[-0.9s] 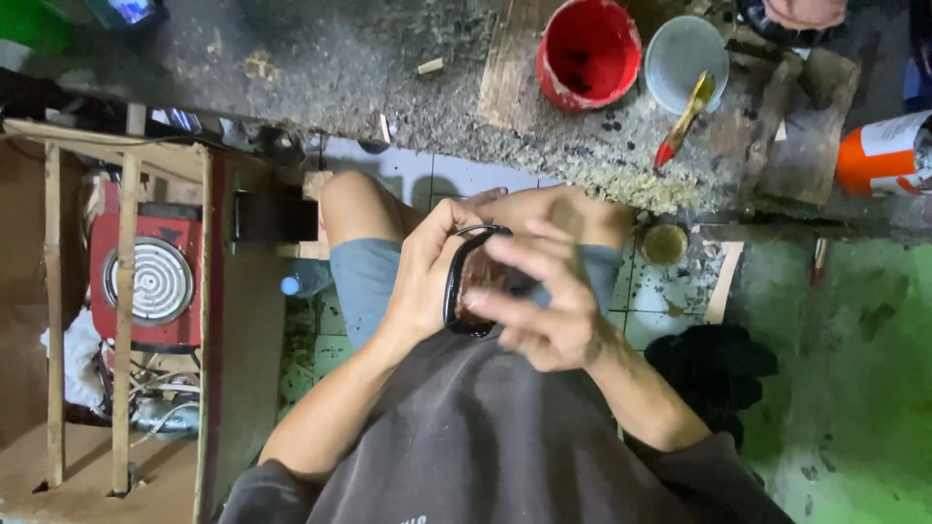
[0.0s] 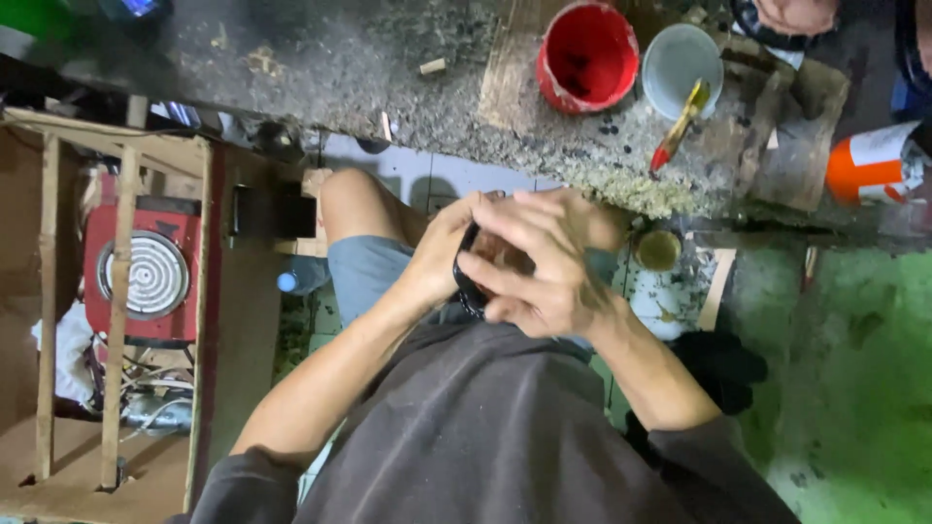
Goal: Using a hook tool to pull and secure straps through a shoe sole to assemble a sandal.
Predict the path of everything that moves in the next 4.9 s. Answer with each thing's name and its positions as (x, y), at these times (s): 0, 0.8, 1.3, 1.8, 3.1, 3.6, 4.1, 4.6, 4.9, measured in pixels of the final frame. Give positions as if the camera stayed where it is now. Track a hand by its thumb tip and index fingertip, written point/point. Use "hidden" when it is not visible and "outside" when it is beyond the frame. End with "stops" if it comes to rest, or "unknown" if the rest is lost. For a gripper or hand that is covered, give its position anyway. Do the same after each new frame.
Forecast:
brown sandal with black straps: (481, 274) (493, 276) (499, 281) (498, 287) (488, 268) (496, 280) (500, 277) (491, 268) (485, 254)
left hand: (492, 223)/(499, 232) (503, 212)/(509, 219) (504, 213)/(510, 223) (505, 215)/(511, 224) (495, 208)/(497, 218) (491, 201)/(495, 211) (496, 195)/(502, 203) (485, 184)/(492, 193) (471, 181)/(481, 188)
right hand: (485, 323)/(455, 268) (508, 277)/(470, 235) (498, 277)/(464, 230) (484, 295)/(452, 245) (476, 271)/(443, 221) (508, 285)/(463, 256) (491, 232)/(442, 212) (480, 262)/(458, 219) (499, 288)/(473, 248)

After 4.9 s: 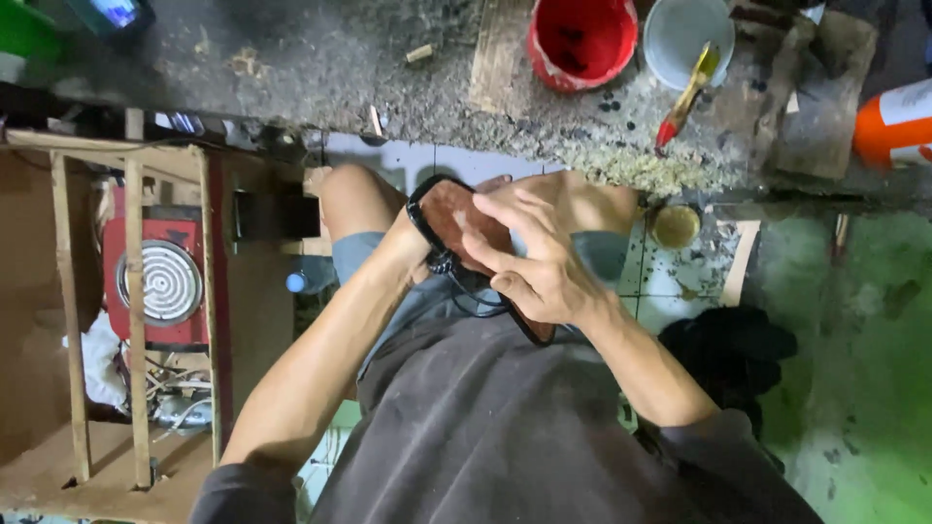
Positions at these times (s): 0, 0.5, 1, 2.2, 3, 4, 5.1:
brown sandal with black straps: (475, 250) (450, 234) (467, 247) (462, 209) (448, 243) (462, 248) (460, 239)
left hand: (453, 177)/(465, 183) (439, 172)/(452, 174) (459, 201)/(469, 210) (464, 220)/(440, 215) (428, 199)/(452, 199) (457, 201)/(474, 218) (441, 193)/(463, 196)
right hand: (489, 286)/(460, 246) (476, 269)/(455, 229) (466, 254)/(440, 213) (478, 261)/(531, 209) (491, 312)/(458, 274) (479, 301)/(457, 253) (504, 272)/(477, 217)

